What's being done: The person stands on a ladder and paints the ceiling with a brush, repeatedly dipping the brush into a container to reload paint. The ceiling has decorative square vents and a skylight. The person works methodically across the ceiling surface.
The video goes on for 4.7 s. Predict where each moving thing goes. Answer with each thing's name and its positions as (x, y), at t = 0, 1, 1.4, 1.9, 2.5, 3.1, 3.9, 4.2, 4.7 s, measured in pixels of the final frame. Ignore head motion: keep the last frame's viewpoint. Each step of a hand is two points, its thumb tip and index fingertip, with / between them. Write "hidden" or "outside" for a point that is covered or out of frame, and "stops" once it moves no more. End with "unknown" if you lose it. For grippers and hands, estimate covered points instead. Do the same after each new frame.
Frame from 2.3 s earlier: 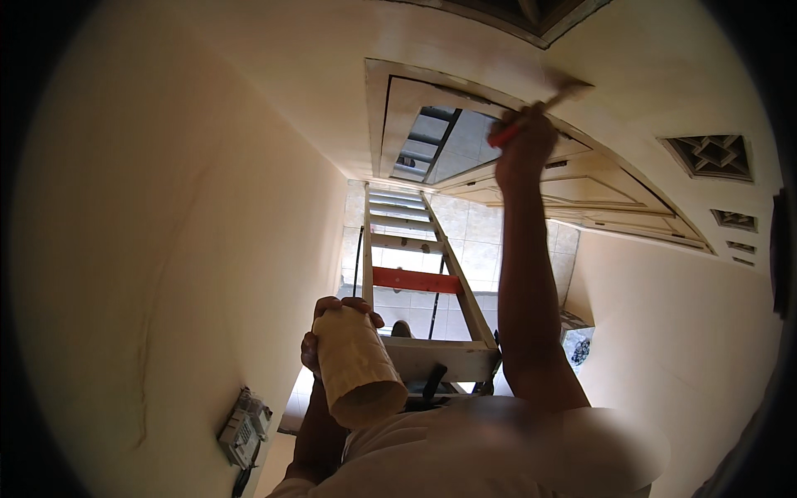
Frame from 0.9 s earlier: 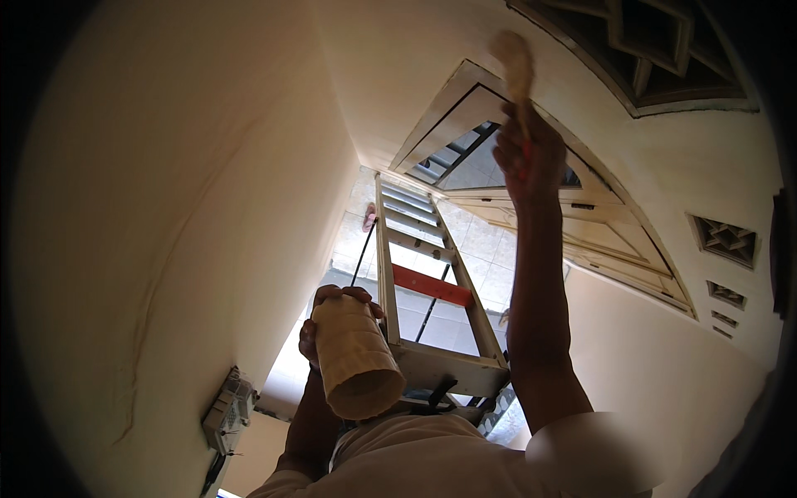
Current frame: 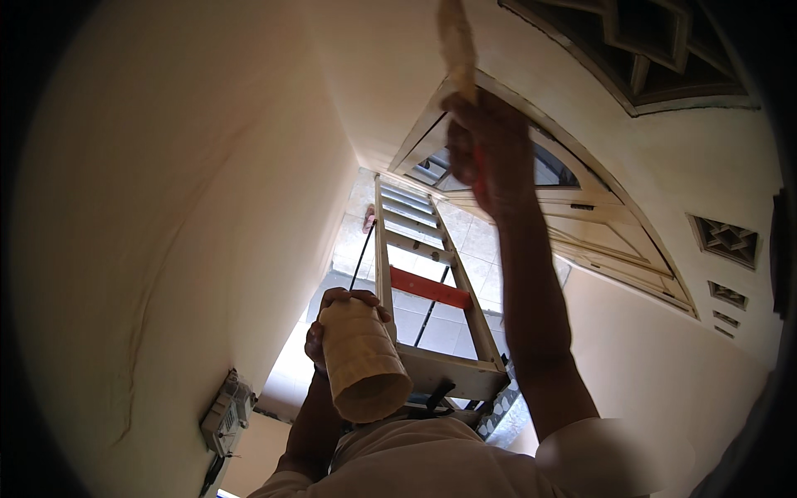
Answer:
paintbrush with red-tipped handle: (464, 81) (531, 72) (529, 105) (534, 60) (543, 90) (554, 72) (572, 83) (580, 89) (597, 107)
cylindrical plastic paint container: (362, 360) (365, 353) (367, 355) (372, 353) (374, 351) (377, 350) (380, 349) (382, 350) (387, 352)
right hand: (452, 97)/(451, 111) (524, 98)/(530, 117) (537, 139)/(540, 140) (542, 91)/(553, 75) (553, 116)/(560, 100) (568, 102)/(572, 90) (585, 111)/(586, 118) (592, 117)/(593, 124) (609, 132)/(613, 149)

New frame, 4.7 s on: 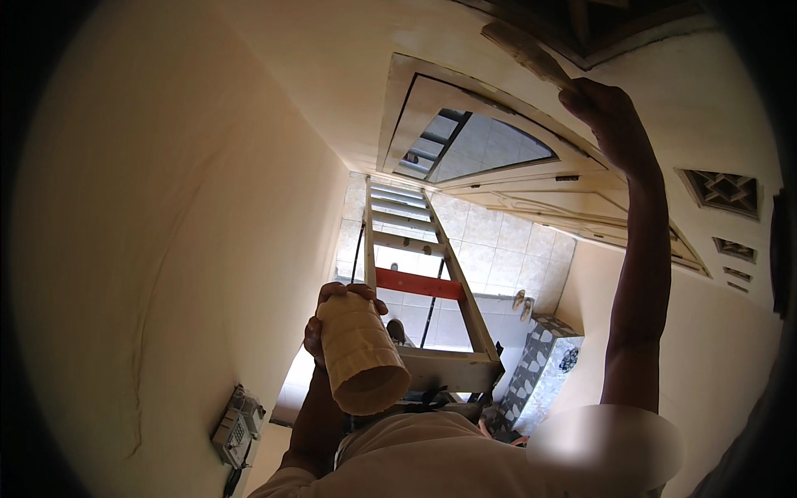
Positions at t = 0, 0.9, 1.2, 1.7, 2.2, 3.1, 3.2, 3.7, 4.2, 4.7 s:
paintbrush with red-tipped handle: (545, 67) (588, 97) (601, 104) (557, 159) (514, 82) (404, 43) (396, 40) (359, 56) (491, 93) (381, 49)
cylindrical plastic paint container: (361, 354) (371, 356) (372, 357) (366, 366) (323, 368) (324, 370) (324, 371) (326, 373) (337, 374) (324, 372)
left hand: (308, 320)/(341, 286) (317, 319)/(353, 287) (318, 319)/(355, 286) (309, 330)/(345, 297) (271, 337)/(297, 305) (272, 340)/(298, 308) (270, 340)/(297, 309) (273, 342)/(300, 311) (284, 343)/(312, 310) (272, 342)/(299, 309)
right hand: (562, 91)/(574, 110) (604, 122)/(611, 142) (617, 133)/(624, 155) (555, 171)/(539, 177) (508, 75)/(488, 85) (384, 36)/(379, 41) (373, 34)/(367, 39) (361, 68)/(348, 90) (477, 93)/(460, 104) (380, 73)/(377, 83)

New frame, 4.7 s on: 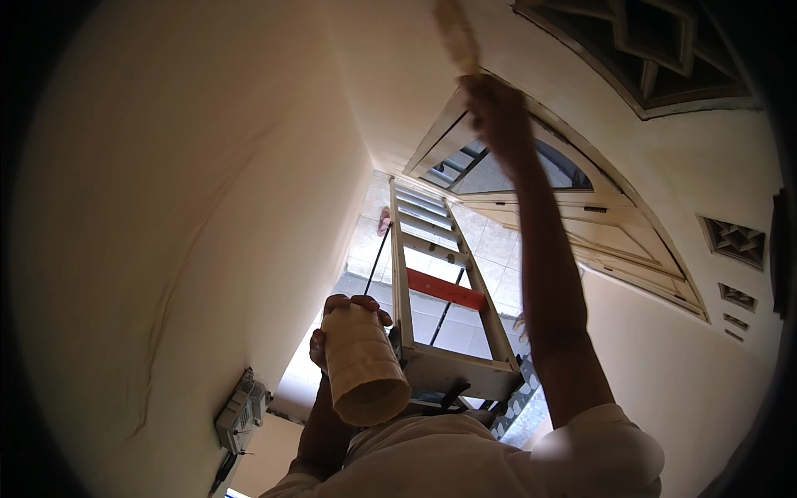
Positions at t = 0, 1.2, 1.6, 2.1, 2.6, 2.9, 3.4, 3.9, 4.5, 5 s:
paintbrush with red-tipped handle: (467, 60) (613, 230) (536, 299) (554, 364) (590, 425) (598, 417) outside (425, 497) (435, 453) (499, 467)
cylindrical plastic paint container: (364, 365) (364, 381) (376, 385) (362, 410) (402, 409) (418, 406) (412, 413) (405, 412) (413, 405) (415, 385)
left hand: (313, 329)/(345, 298) (317, 340)/(353, 313) (343, 364)/(384, 344) (331, 403)/(372, 385) (362, 397)/(411, 383) (373, 385)/(417, 383) (346, 389)/(392, 386) (350, 388)/(391, 384) (360, 382)/(396, 373) (361, 362)/(400, 355)
right hand: (464, 82)/(455, 91) (608, 241)/(591, 246) (521, 332)/(539, 312) (493, 421)/(533, 374) (561, 442)/(583, 424) (614, 433)/(614, 409) outside (418, 492)/outside (435, 449)/(424, 453) (510, 480)/(532, 459)

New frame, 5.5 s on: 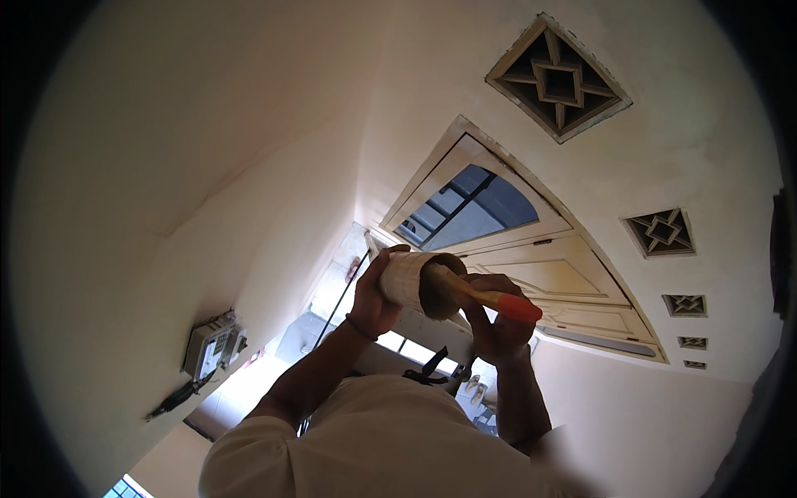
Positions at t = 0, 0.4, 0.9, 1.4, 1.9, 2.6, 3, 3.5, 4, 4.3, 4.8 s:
paintbrush with red-tipped handle: (473, 293) (493, 237) (505, 206) (647, 21) (639, 4) (615, 2) outside (681, 13) (700, 35) (652, 59) (649, 64)
cylindrical plastic paint container: (420, 283) (425, 247) (446, 218) (479, 255) (489, 274) stops
left hand: (382, 250)/(409, 250) (389, 219)/(413, 215) (404, 192)/(430, 188) (449, 231)/(467, 230) (467, 248)/(482, 250) (464, 247)/(479, 249) unknown
right hand: (464, 302)/(476, 285) (506, 241)/(512, 231) (522, 208)/(508, 196) (657, 31)/(660, 19) (645, 9)/outside (611, 6)/outside (605, 3)/(610, 0) (672, 21)/(675, 12) (692, 43)/(696, 34) (657, 65)/(659, 53) (647, 69)/(651, 55)

